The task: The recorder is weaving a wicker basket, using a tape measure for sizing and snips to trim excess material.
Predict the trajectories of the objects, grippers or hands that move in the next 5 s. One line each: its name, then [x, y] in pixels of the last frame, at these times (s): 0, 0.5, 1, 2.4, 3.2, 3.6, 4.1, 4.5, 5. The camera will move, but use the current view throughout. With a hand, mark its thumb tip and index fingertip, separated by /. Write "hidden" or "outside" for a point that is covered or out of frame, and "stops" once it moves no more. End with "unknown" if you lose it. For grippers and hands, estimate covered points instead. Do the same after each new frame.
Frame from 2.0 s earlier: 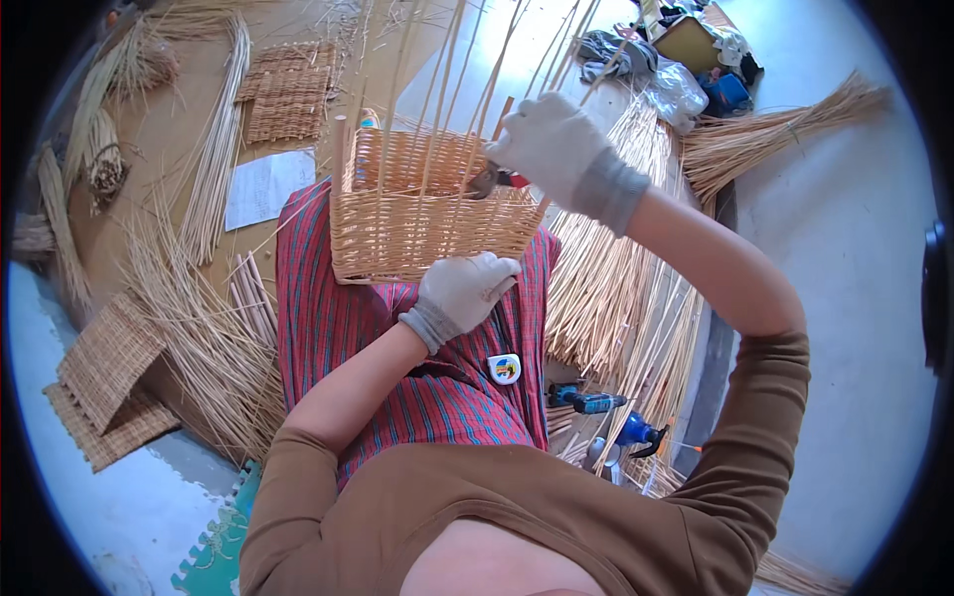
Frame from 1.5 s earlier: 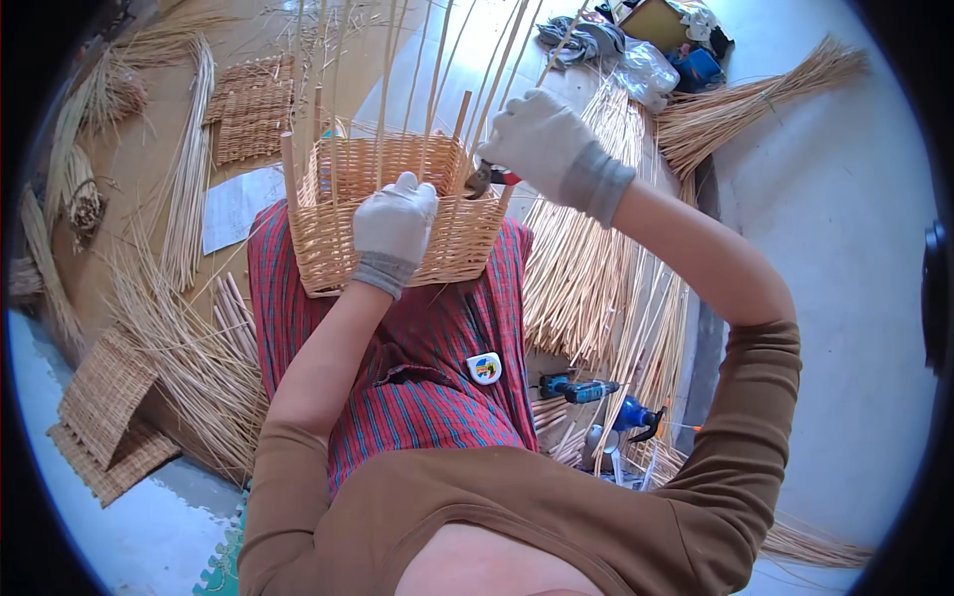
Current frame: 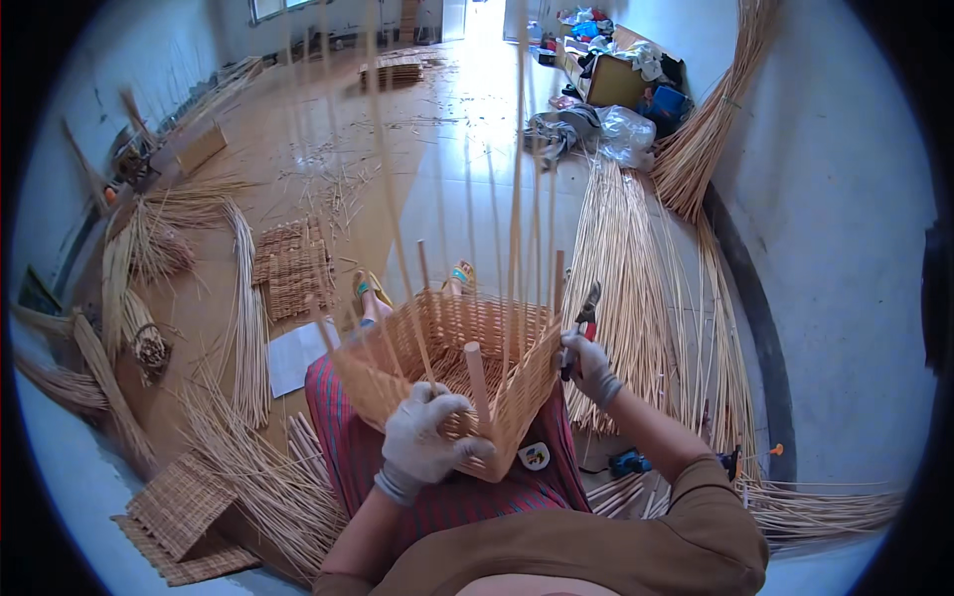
unfinished wicker basket: [455, 372] [436, 358] [427, 358] [433, 355] [425, 354] [425, 353] [421, 353] [410, 358] [448, 385]
red-handled snips: [584, 317] [554, 349] [423, 318] [471, 308] [491, 300] [531, 288] [524, 298] [555, 262] [586, 327]
left hand: [486, 441]/[460, 404] [366, 356]/[358, 342] [376, 349]/[369, 340] [385, 353]/[365, 341] [459, 335]/[453, 330] [484, 326]/[483, 320] [476, 331]/[482, 320] [481, 343]/[471, 332] [474, 432]/[443, 392]
right hand: [565, 335]/[561, 335] [521, 374]/[522, 360] [446, 310]/[421, 285] [499, 284]/[485, 274] [518, 278]/[503, 269] [549, 258]/[525, 254] [551, 279]/[524, 267] [560, 273]/[565, 261] [580, 322]/[573, 331]

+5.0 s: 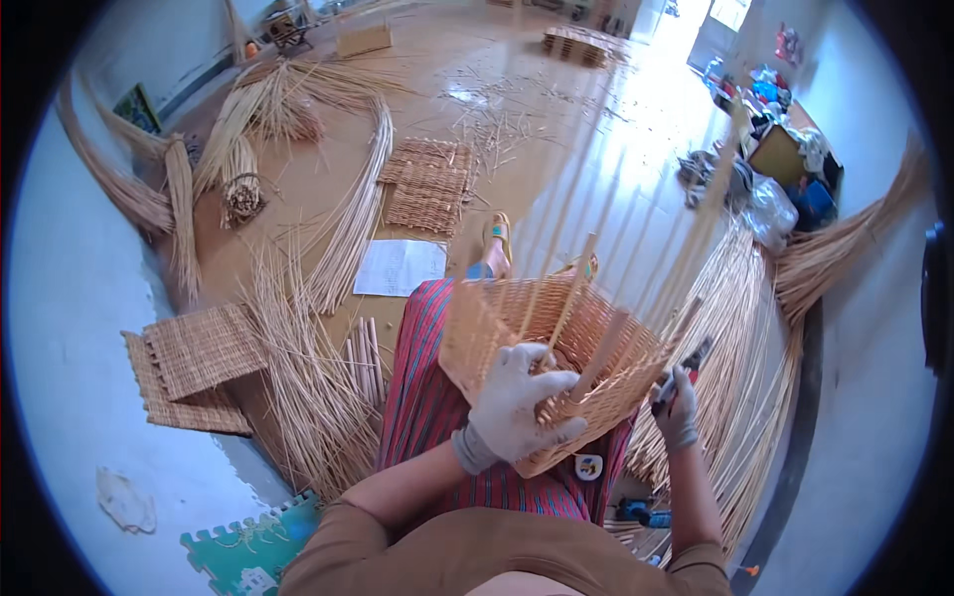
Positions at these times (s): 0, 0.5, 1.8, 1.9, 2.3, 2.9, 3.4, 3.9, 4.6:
unfinished wicker basket: [552, 365] [541, 332] [548, 333] [555, 333] [552, 328] [548, 329] [542, 329] [534, 327] [550, 334]
red-handled snips: [683, 372] [644, 381] [621, 287] [624, 289] [638, 302] [634, 317] [666, 330] [695, 326] [641, 411]
left hand: [573, 423]/[568, 373] [485, 299]/[477, 275] [499, 291]/[486, 267] [518, 297]/[514, 276] [573, 315]/[573, 305] [586, 323]/[587, 316] [609, 328]/[602, 327] [594, 337]/[594, 326] [492, 302]/[495, 289]
right hand: [680, 366]/[670, 370] [606, 383]/[616, 375] [650, 279]/[639, 265] [652, 283]/[640, 267] [660, 300]/[655, 277] [661, 310]/[658, 297] [692, 321]/[685, 303] [689, 343]/[693, 337] [605, 414]/[607, 384]

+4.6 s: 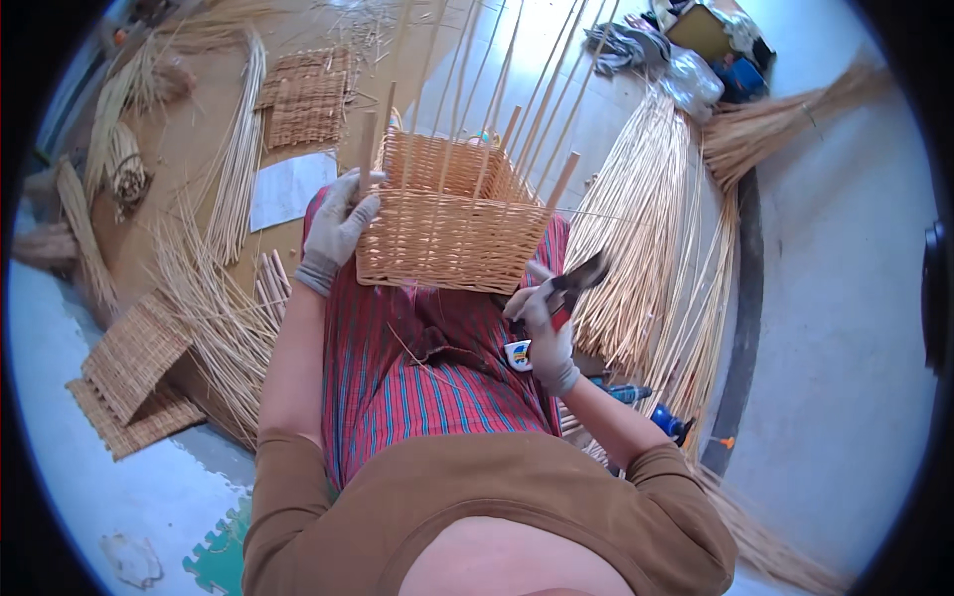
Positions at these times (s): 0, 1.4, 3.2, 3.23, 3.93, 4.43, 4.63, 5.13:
red-handled snips: [571, 288] [494, 167] [588, 262] [580, 274] hidden hidden hidden hidden
white tape measure: [519, 356] [519, 356] [519, 356] [519, 356] [519, 356] [526, 323] [529, 309] [548, 255]
left hand: [376, 196]/[378, 181] [425, 193]/[418, 188] [484, 260]/[501, 246] [488, 265]/[507, 251] [496, 226]/[504, 187] [485, 189]/[488, 138] [499, 234]/[499, 207] [460, 244]/[456, 243]
right hand: [529, 297]/[526, 262] [530, 157]/[517, 131] [568, 270]/[558, 275] [562, 279]/[554, 288] [537, 332]/[542, 330] [484, 360]/[487, 340] [507, 319]/[515, 289] [515, 276]/[511, 253]

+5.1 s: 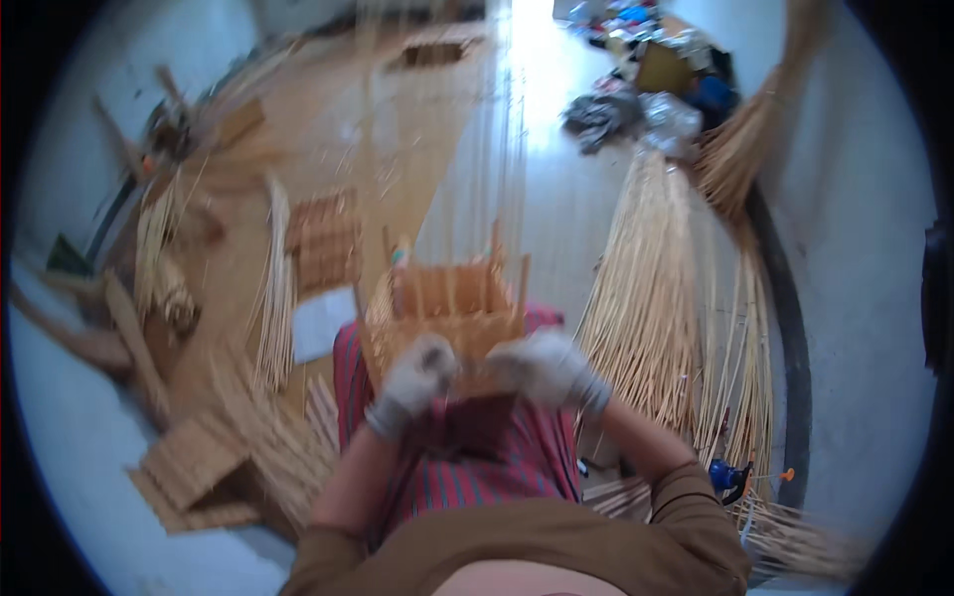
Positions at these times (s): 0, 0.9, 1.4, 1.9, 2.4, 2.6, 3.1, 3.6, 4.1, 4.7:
unfinished wicker basket: [443, 328] [441, 336] [442, 336] [444, 337] [467, 301] [484, 297] [482, 298] [476, 297] [471, 294] [431, 318]
white tape measure: [532, 354] [539, 254] [539, 257] [506, 382] [530, 451] stops
left hand: [453, 359]/[450, 360] [345, 261]/[353, 254] [344, 261]/[351, 254] [342, 278]/[370, 288] [458, 362]/[466, 375] [545, 386]/[531, 396] [543, 384]/[520, 401] [525, 388]/[515, 364] [491, 375]/[492, 361] [498, 320]/[500, 301]
right hand: [507, 378]/[500, 359] [536, 254]/[541, 251] [537, 260]/[526, 245] [511, 390]/[505, 383] [580, 213]/[583, 214] [592, 203]/[583, 205] [568, 211]/[577, 210] [581, 217]/[577, 222] [542, 337]/[550, 318] [502, 336]/[514, 304]

